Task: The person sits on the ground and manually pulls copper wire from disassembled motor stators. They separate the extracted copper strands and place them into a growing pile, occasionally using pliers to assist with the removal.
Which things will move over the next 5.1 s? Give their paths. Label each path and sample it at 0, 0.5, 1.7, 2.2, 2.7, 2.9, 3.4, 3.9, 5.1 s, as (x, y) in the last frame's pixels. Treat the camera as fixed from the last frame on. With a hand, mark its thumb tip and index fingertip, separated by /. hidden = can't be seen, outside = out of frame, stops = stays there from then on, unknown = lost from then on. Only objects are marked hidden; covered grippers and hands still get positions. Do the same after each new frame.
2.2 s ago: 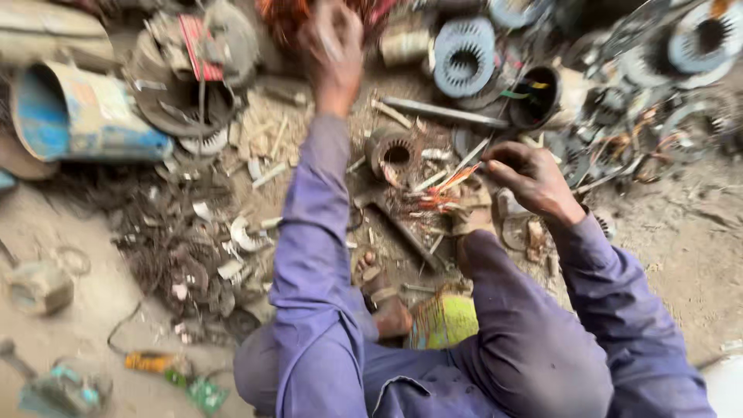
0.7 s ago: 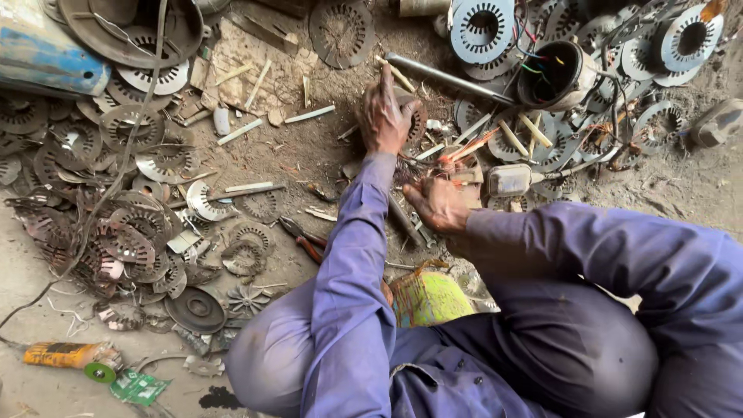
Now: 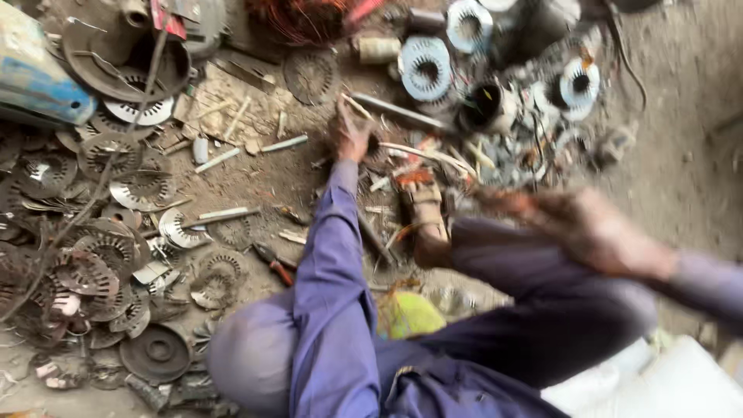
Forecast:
bundle of copper wire strands: (488, 200) hidden (468, 115) (417, 157) (419, 147) (431, 97) (391, 139) (416, 195) (413, 212)
left hand: (379, 110)/(335, 80) (344, 132)/(306, 129) (357, 161)/(322, 151) (348, 158)/(322, 149) (422, 119)/(422, 127) (405, 123)/(396, 122) (395, 151)/(391, 147) (384, 163)/(390, 142) (411, 206)/(417, 196)
right hand: (522, 206)/(514, 205) (591, 131)/(599, 106) (493, 126)/(494, 127) (451, 184)/(453, 182) (437, 193)/(440, 171) (499, 117)/(506, 98) (639, 57)/(620, 61) (524, 182)/(511, 172) (459, 205)/(441, 202)

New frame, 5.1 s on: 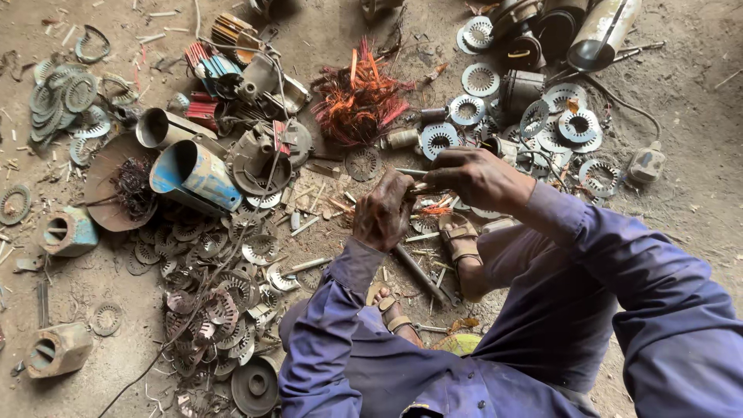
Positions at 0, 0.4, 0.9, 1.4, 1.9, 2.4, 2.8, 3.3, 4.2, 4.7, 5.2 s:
bundle of copper wire strands: (409, 192) (415, 190) (410, 188) (409, 188) (410, 188) (401, 176) (395, 162) (411, 157) hidden hidden hidden
bundle of copper wire strands: hidden hidden hidden hidden hidden hidden hidden hidden (405, 211) (410, 226) (434, 214)
left hand: (411, 194)/(412, 184) (413, 185)/(416, 184) (386, 191)/(393, 183) (400, 189)/(402, 184) (397, 190)/(402, 184) (387, 186)/(385, 185) (388, 187)/(385, 167) (425, 188)/(432, 167) (368, 163)/(363, 162) (389, 183)/(384, 175) (382, 184)/(369, 185)
right hand: (438, 181)/(425, 181) (431, 163)/(435, 170) (499, 98)/(493, 88) (427, 165)/(435, 161) (436, 148)/(436, 156) (466, 121)/(456, 113) (419, 165)/(430, 161) (412, 143)/(411, 146) (424, 222)/(421, 209) (409, 233)/(420, 241) (440, 217)/(442, 220)

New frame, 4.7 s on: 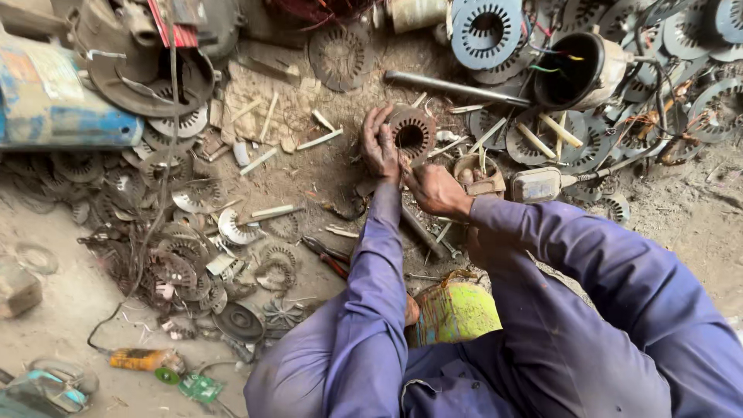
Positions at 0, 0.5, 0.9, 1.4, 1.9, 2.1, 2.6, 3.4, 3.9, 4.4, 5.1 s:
rusty cylindrical motor stator: (409, 135) (389, 125) (391, 117) stops
bundle of copper wire strands: (407, 167) (448, 182) (592, 118) (555, 161) (448, 106) (461, 137) (461, 136) (456, 150) (450, 153) (483, 151) (466, 159)
left hand: (381, 114)/(372, 93) (368, 107)/(346, 97) (331, 135)/(320, 133) (322, 135)/(302, 132) (316, 138)/(296, 132) (319, 145)/(297, 142) (319, 144)/(296, 140) (410, 150)/(410, 139) (429, 139)/(405, 147) (354, 131)/(331, 119) (427, 137)/(417, 136)
right hand: (406, 180)/(420, 187) (456, 189)/(457, 187) (642, 167)/(616, 169) (487, 151)/(483, 143) (463, 144)/(464, 142) (470, 151)/(473, 149) (470, 150)/(476, 148) (464, 171)/(475, 168) (480, 163)/(484, 167) (507, 169)/(510, 180) (481, 190)/(498, 191)

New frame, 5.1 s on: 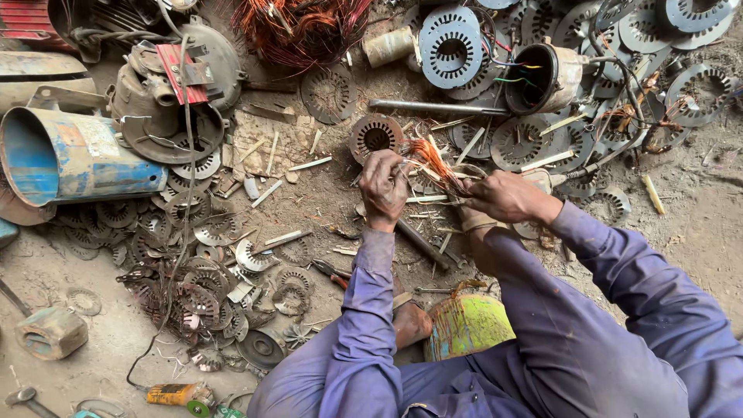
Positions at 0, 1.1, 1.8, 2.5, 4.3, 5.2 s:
bundle of copper wire strands: (447, 174) (448, 170) (438, 153) (445, 184) hidden hidden
left hand: (407, 159)/(399, 159) (431, 175)/(430, 177) (415, 171)/(416, 149) (457, 202)/(423, 180) (312, 71)/(303, 59) (290, 80)/(280, 63)
right hand: (466, 201)/(484, 201) (484, 194)/(493, 194) (458, 202)/(464, 193) (485, 207)/(477, 198) (451, 182)/(452, 174) (450, 196)/(453, 189)

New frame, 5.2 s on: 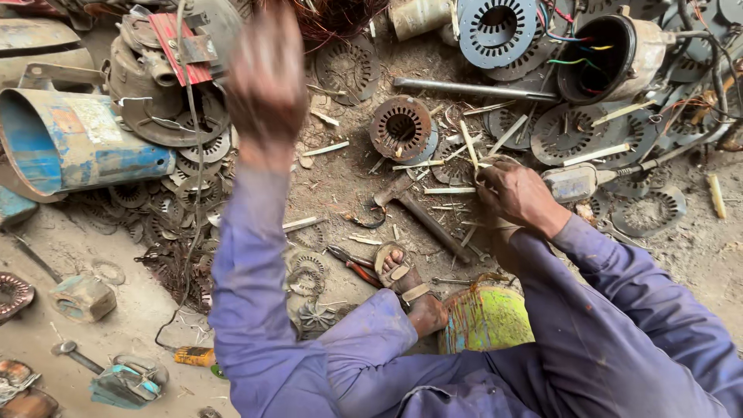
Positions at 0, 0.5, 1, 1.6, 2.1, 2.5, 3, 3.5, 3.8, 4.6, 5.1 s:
left hand: (305, 54)/(292, 34) (392, 136)/(399, 118) (349, 106)/(347, 87) (393, 173)/(396, 149) (436, 177)/(440, 171) (463, 170)/(464, 169) (426, 193)/(430, 190) (405, 224)/(414, 219) (415, 177)/(417, 167) (257, 31)/(267, 19) outside
right hand: (482, 188)/(486, 178) (474, 175)/(485, 171) (479, 179)/(477, 165) (533, 163)/(540, 152) (470, 171)/(482, 144) (523, 152)/(523, 147) (457, 114)/(458, 81) (469, 101)/(467, 97) (445, 152)/(446, 148) (446, 176)/(444, 176) (444, 105)/(443, 65)

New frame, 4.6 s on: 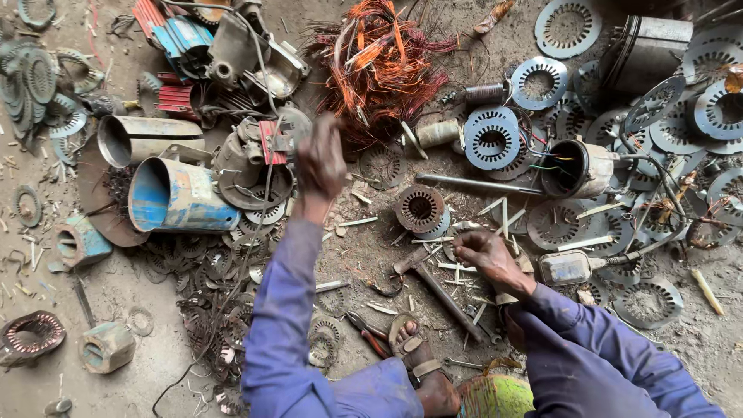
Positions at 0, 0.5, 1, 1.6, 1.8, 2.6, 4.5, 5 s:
large tangled heap of copper wire: (377, 67) (377, 67) (368, 56) (380, 56) (379, 60) (381, 66) (380, 124) hidden
small dark wire clump: outside outside outside outside outside (598, 81) (472, 207) hidden
left hand: (331, 129)/(339, 123) (383, 82)/(352, 27) (388, 111)/(360, 64) (395, 97)/(362, 53) (394, 100)/(362, 58) (397, 102)/(363, 61) (374, 135)/(353, 104) (378, 338)/(370, 320)
right hand: (458, 250)/(456, 251) (456, 191)/(456, 163) (372, 83)/(380, 35) (437, 4)/outside outside (625, 88)/(647, 102) (468, 208)/(468, 202) (475, 246)/(458, 227)

